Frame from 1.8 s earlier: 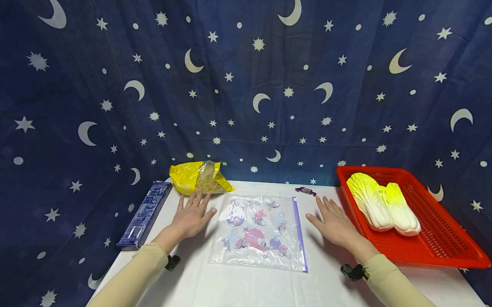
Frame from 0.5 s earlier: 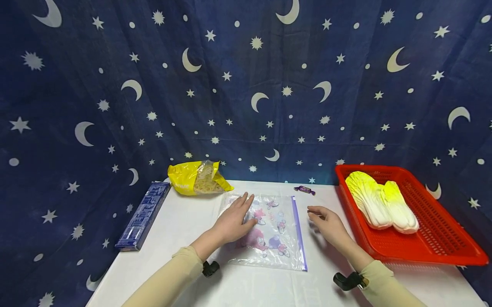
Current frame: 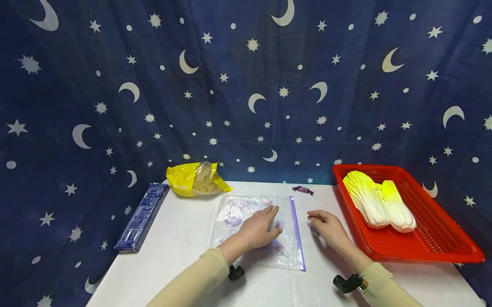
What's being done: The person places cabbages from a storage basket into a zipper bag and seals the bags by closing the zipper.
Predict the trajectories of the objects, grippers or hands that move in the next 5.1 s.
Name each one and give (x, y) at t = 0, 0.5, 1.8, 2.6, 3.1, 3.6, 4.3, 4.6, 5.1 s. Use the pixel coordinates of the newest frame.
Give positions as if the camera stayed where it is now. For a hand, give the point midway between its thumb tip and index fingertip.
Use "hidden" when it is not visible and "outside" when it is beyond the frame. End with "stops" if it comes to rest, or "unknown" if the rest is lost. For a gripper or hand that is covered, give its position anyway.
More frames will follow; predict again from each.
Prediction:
clear printed zipper bag with purple seal: (255, 232) (255, 231) (253, 230) (253, 229) (253, 228) (256, 222) (262, 223) (265, 222) (266, 220)
left hand: (281, 219) (297, 228) (287, 224) (285, 222) (287, 228) (284, 218) (274, 211) (266, 209) (262, 205)
right hand: (313, 219) (315, 222) (306, 221) (297, 219) (297, 220) (299, 212) (302, 211) stops

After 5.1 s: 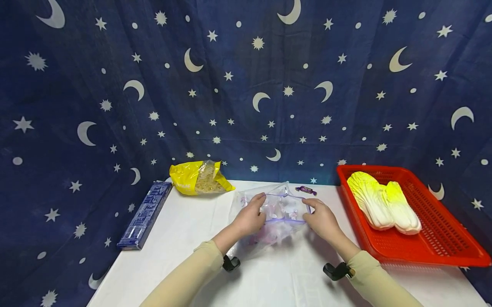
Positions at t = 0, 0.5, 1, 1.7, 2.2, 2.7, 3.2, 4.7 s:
left hand: (265, 205) (266, 207) (268, 208) (272, 209) (275, 210) (276, 214) stops
right hand: (307, 209) (307, 212) (308, 209) (306, 209) (306, 211) (305, 213) (327, 201) unknown

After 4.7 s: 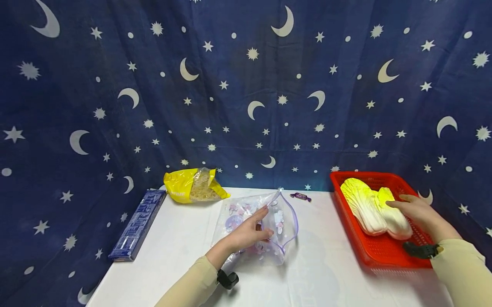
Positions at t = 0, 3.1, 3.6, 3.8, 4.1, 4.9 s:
yellow and white napa cabbage: (393, 213) hidden hidden hidden (381, 178) (334, 185)

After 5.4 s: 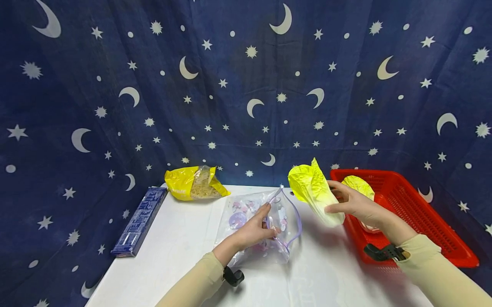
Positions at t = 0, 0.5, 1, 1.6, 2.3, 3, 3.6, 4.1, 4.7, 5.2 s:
yellow and white napa cabbage: (317, 194) (307, 206) (305, 216) (307, 222) (303, 225) (300, 225) (298, 221) (294, 219) (290, 216) (288, 217)
right hand: (326, 197) (315, 207) (312, 217) (311, 225) (307, 230) (302, 228) (297, 218) (298, 216) (295, 214) (292, 216)

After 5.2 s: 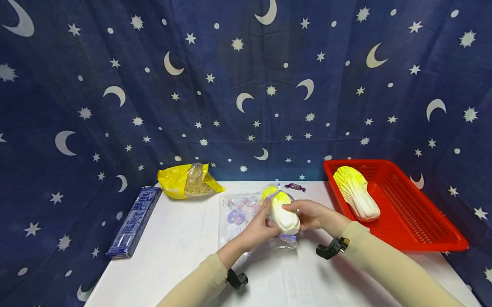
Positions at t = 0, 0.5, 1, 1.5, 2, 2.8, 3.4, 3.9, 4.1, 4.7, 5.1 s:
clear printed zipper bag with purple seal: (254, 222) (253, 221) (253, 219) (252, 220) (253, 220) (257, 217) (259, 210) (259, 205) (261, 201) (264, 198) (263, 195)
yellow and white napa cabbage: (281, 211) (280, 212) (278, 212) (276, 212) (275, 211) (271, 199) (268, 185) (267, 179) stops
left hand: (279, 215) (275, 214) (273, 215) (269, 212) (265, 209) (257, 200) (254, 183) (253, 172) (252, 168) (252, 164) (252, 160)
right hand: (285, 210) (285, 213) (282, 213) (295, 218) (293, 219) (291, 202) (286, 183) (285, 173) (284, 169) (284, 165) (284, 162)

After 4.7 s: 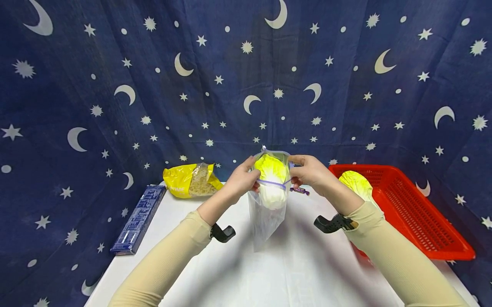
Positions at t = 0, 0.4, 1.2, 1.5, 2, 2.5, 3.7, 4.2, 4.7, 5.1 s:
clear printed zipper bag with purple seal: (269, 200) (269, 196) (269, 193) (268, 193) (260, 197) (248, 201) (256, 213) (259, 215) stops
yellow and white napa cabbage: (271, 181) (270, 182) (268, 195) (265, 206) (253, 210) (232, 215) (235, 226) (237, 218) (239, 212) (239, 212)
left hand: (258, 165) (258, 161) (256, 156) (257, 156) (252, 157) (252, 161) (265, 186) (268, 190) (278, 199) (279, 199)
right hand: (290, 167) (290, 164) (289, 159) (289, 160) (285, 166) (279, 182) (294, 192) (295, 196) (302, 206) (303, 205)

